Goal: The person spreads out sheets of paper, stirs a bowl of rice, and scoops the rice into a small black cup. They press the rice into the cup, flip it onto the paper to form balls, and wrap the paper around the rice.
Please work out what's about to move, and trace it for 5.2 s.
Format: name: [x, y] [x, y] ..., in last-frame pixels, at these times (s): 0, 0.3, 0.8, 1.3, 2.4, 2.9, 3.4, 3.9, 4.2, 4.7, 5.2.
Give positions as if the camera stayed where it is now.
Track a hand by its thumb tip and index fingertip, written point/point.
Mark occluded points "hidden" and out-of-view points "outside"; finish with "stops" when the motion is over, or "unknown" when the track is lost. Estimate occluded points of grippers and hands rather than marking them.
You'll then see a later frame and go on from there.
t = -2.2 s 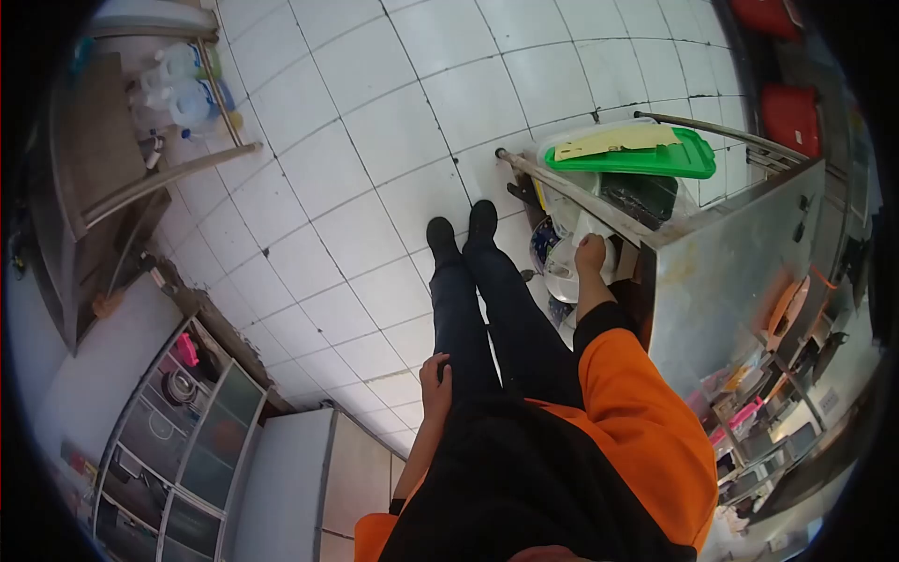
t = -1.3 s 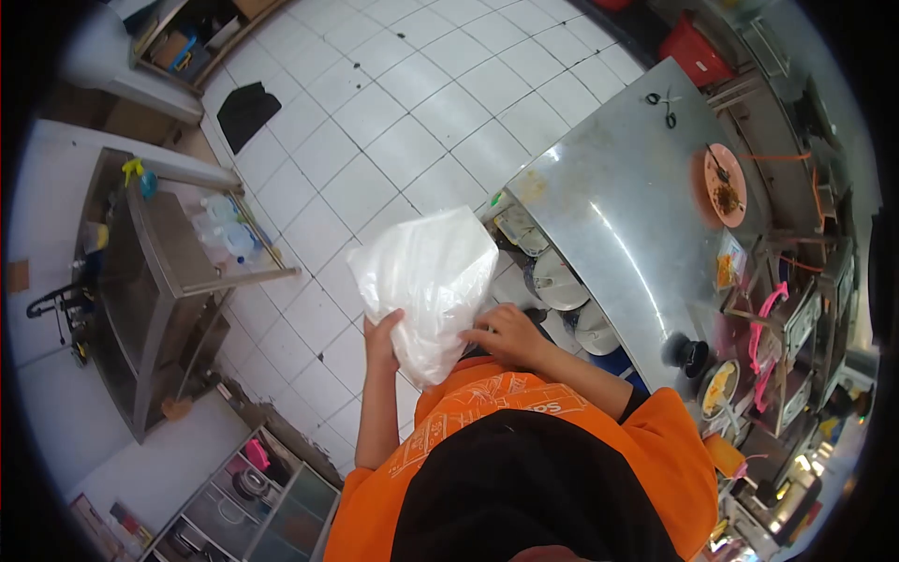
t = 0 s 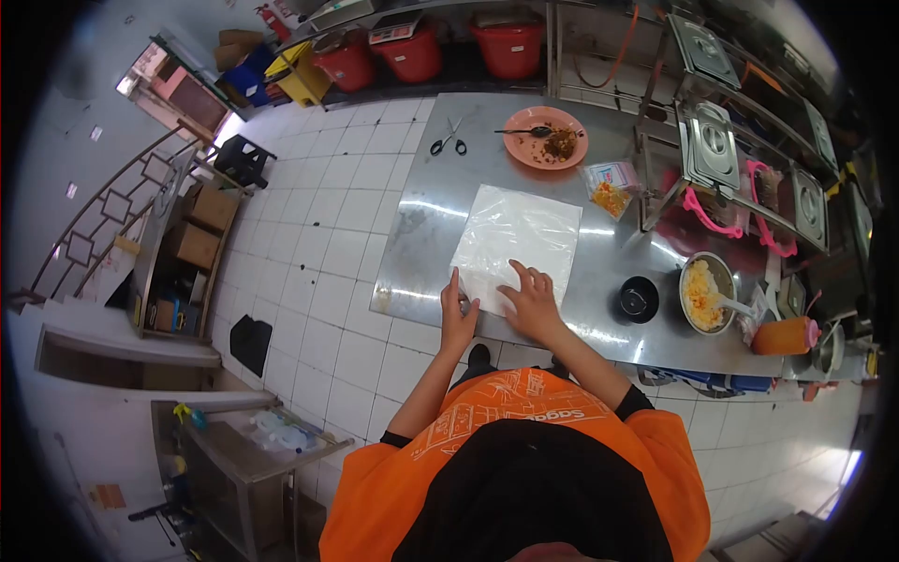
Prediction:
plastic pack of white paper sheets: [515, 249] [518, 247] [524, 241] [522, 241] [420, 221] [449, 214] stops
white paper sheet: hidden hidden hidden hidden [521, 161] [531, 257] [539, 254] [555, 249] [580, 253] [577, 263] [584, 263]
white paper sheet: hidden hidden hidden hidden hidden [485, 248] [500, 253] [506, 262] [510, 272] [521, 263] [521, 263]
small black cup: [638, 299] [638, 299] [638, 299] [638, 299] [638, 299] [638, 299] [638, 299] [638, 299] [638, 299] [645, 300] [651, 278]
left hand: [473, 305]/[454, 273] [474, 296]/[455, 267] [503, 295]/[472, 251] [502, 287]/[472, 254] [425, 255]/[391, 241] [475, 275]/[460, 272] [480, 272]/[483, 266] [482, 274]/[485, 288] [479, 278]/[458, 264] [547, 324]/[554, 299] [631, 340]/[648, 291]
right hand: [505, 310]/[505, 290] [479, 293]/[487, 283] [510, 297]/[519, 289] [509, 299]/[520, 292] [519, 277]/[531, 260] [501, 311]/[505, 305] [545, 316]/[548, 302] [570, 311]/[560, 278] [578, 314]/[576, 280] [638, 304]/[650, 276] [723, 316]/[732, 312]

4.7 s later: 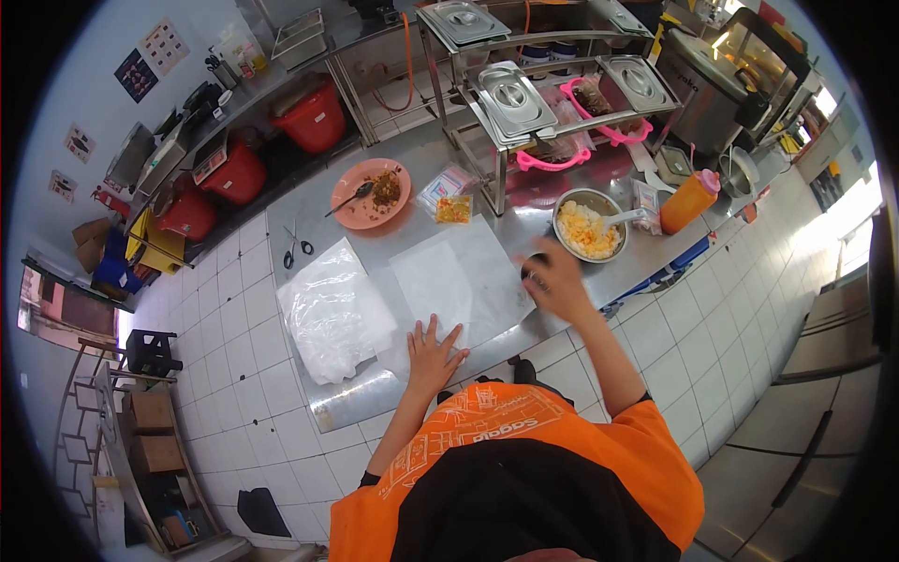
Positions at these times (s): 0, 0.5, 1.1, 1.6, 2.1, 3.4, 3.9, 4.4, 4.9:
small black cup: [537, 273] [528, 252] stops
metal bowl of rice: [590, 226] [590, 226] [590, 226] [589, 263] [595, 249] [592, 245] [590, 242] [592, 244] [599, 244]
white rice paddle: [615, 219] [607, 222] [591, 222] [620, 252] [603, 260] [598, 257] [601, 245] [607, 246] [613, 235]
left hand: [465, 352]/[457, 328] [546, 314]/[531, 266] [535, 270]/[502, 233] [559, 279]/[550, 264] [573, 279]/[560, 263] [580, 284]/[550, 266] [578, 281]/[550, 266] [581, 285]/[565, 277] [565, 262]/[556, 251]
right hand: [527, 285]/[520, 256] [617, 231]/[623, 221] [596, 230]/[603, 227] [636, 253]/[642, 248] [619, 288]/[620, 287] [617, 275]/[615, 272] [624, 255]/[625, 253] [621, 248]/[623, 248] [618, 239]/[623, 235]

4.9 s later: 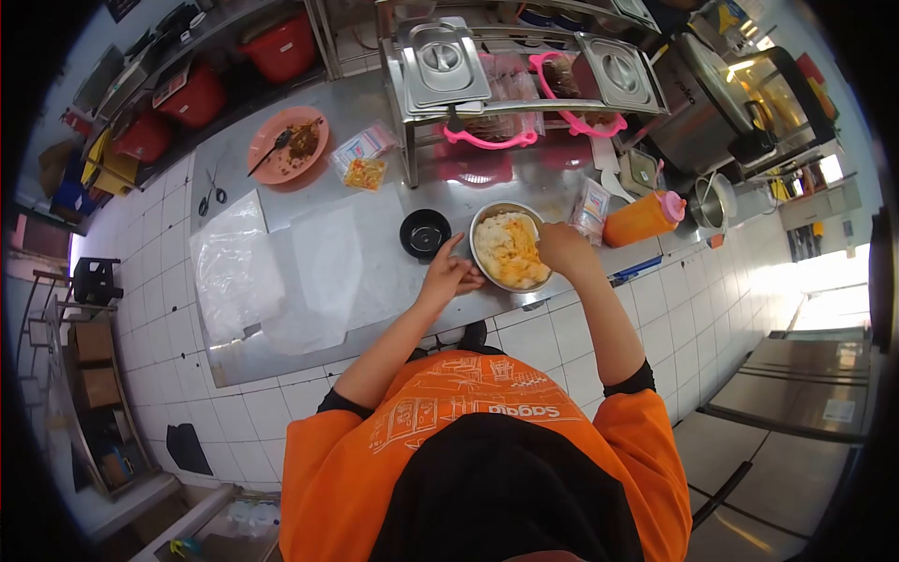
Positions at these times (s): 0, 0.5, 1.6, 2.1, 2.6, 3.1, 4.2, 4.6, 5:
white rice paddle: [534, 239] [521, 229] [499, 254] [501, 252] [525, 234] [502, 254] [532, 236] [504, 255] [512, 242]
left hand: [467, 258]/[463, 241] [474, 277]/[464, 250] [467, 270]/[465, 272] [473, 280]/[472, 280] [474, 279]/[475, 277] [477, 285]/[475, 285] [477, 269]/[471, 268] [475, 277]/[471, 275] [478, 281]/[474, 280]
right hand: [538, 245]/[546, 240] [536, 239]/[539, 231] [524, 256]/[531, 252] [524, 256]/[527, 256] [536, 242]/[543, 239] [520, 288]/[520, 286] [537, 247]/[549, 248] [528, 290]/[530, 289] [533, 257]/[538, 256]

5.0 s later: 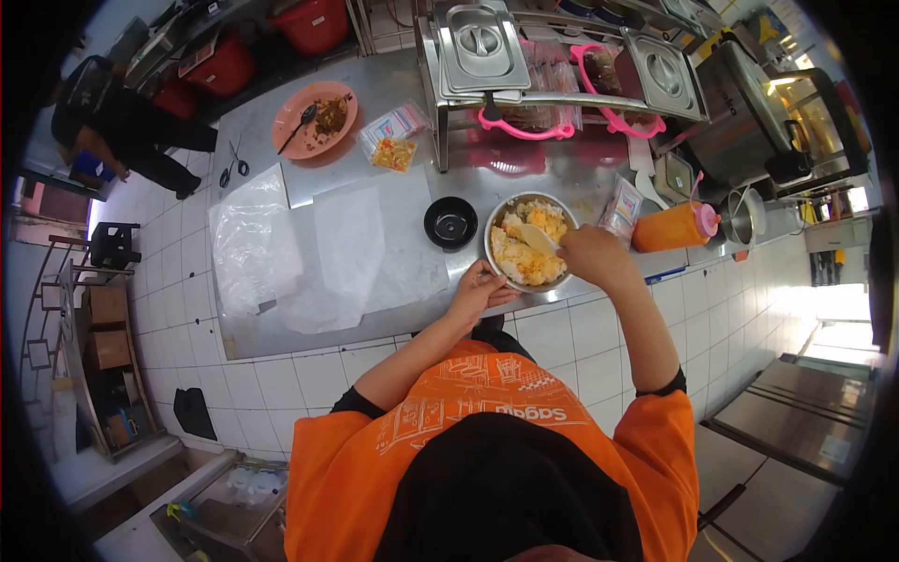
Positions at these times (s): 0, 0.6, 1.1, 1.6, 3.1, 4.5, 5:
small black cup: [451, 222] [451, 222] [451, 222] [451, 222] [451, 222] [454, 223] [476, 227]
metal bowl of rice: [531, 242] [529, 243] [520, 248] [546, 257] [605, 263] [593, 283] [593, 283]
white rice paddle: [541, 240] [504, 261] [525, 244] [543, 231] [517, 226] [547, 256] [553, 254]
left hand: [501, 276]/[497, 275] [506, 280]/[503, 274] [505, 279]/[499, 276] [505, 278]/[498, 277] [508, 279]/[489, 238] [471, 249]/[437, 198] [494, 248]/[461, 213]
right hand: [561, 258]/[566, 257] [521, 272]/[532, 270] [549, 242]/[558, 248] [559, 230]/[567, 237] [545, 249]/[545, 243] [562, 267]/[572, 263] [570, 262]/[578, 267]

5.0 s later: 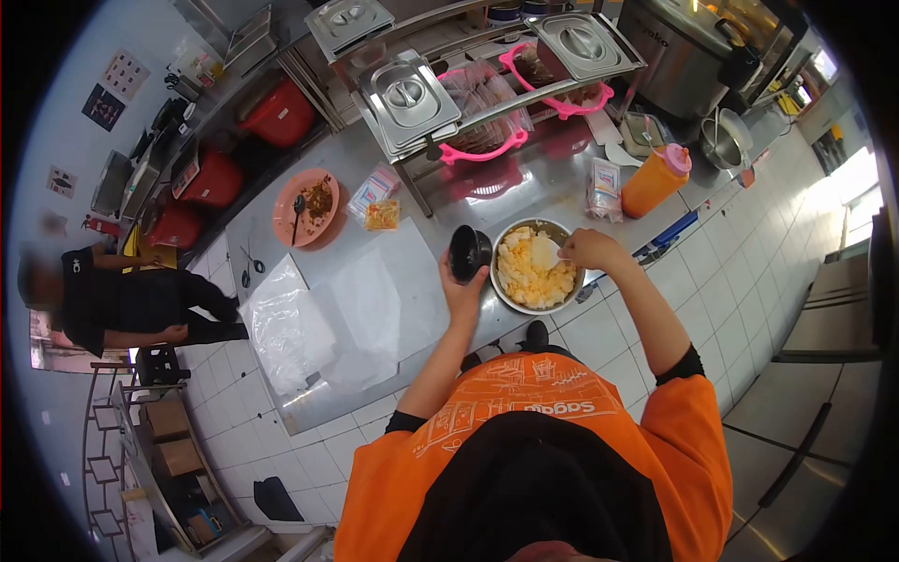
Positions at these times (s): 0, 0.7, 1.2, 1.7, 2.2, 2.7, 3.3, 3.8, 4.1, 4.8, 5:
small black cup: [469, 254] [494, 234] [452, 256] [507, 267] [499, 268] [503, 271] [499, 274] [502, 271] [455, 267] [504, 274] [503, 276]
white rice paddle: [546, 253] [544, 268] [534, 267] [520, 245] [521, 257] [518, 261] [513, 266] [549, 243] [532, 269] [543, 250] [536, 256]
left hand: [488, 267]/[451, 247] [515, 245]/[474, 232] [475, 262]/[430, 256] [521, 287]/[484, 245] [515, 293]/[478, 249] [518, 295]/[484, 250] [514, 297]/[483, 248] [498, 299]/[493, 248] [475, 291]/[443, 242] [508, 299]/[492, 255] [505, 300]/[489, 257]
right hand: [564, 254]/[575, 256] [552, 278]/[557, 280] [548, 267]/[555, 282] [556, 263]/[567, 259] [556, 281]/[573, 278] [550, 279]/[564, 277] [542, 284]/[557, 282] [578, 261]/[587, 262] [551, 278]/[562, 280] [555, 262]/[568, 259] [552, 267]/[563, 265]

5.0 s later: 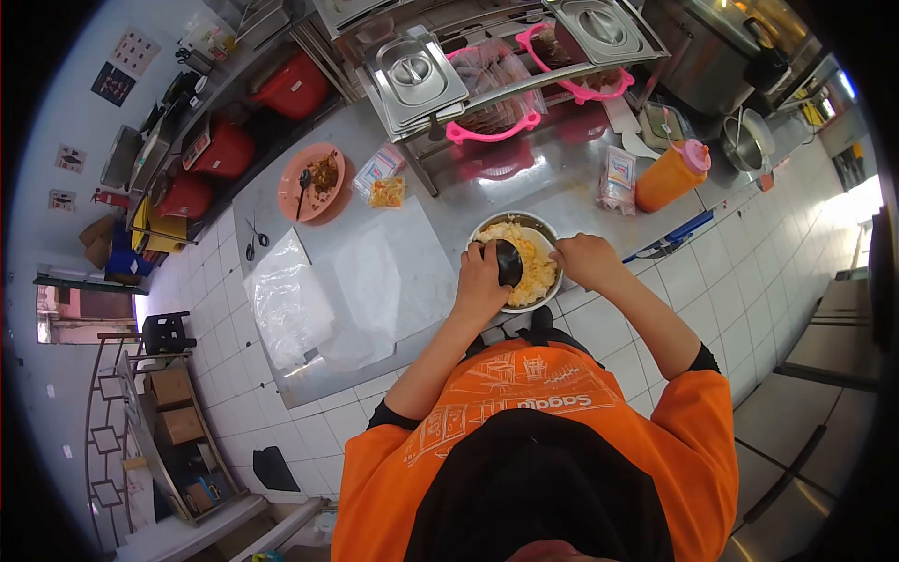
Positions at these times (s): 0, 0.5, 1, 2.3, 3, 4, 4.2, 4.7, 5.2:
small black cup: [506, 263] [507, 260] [493, 267] [493, 270] [491, 254] [497, 248] [500, 254] [495, 256] [484, 236]
white rice paddle: [541, 244] [530, 259] [520, 257] [511, 267] [517, 246] [543, 248] [521, 253] [519, 264] [547, 244]
left hand: [506, 287]/[492, 242] [512, 284]/[489, 241] [506, 279]/[480, 245] [470, 263]/[484, 241] [489, 268]/[480, 223] [484, 260]/[484, 218] [506, 275]/[489, 223] [481, 266]/[484, 230] [472, 260]/[459, 208]
right hand: [556, 258]/[568, 255] [534, 269]/[544, 272] [554, 291]/[558, 282] [541, 286]/[548, 285] [549, 266]/[546, 273] [575, 274]/[576, 278] [552, 277]/[552, 283] [558, 282]/[569, 281] [585, 265]/[587, 278]

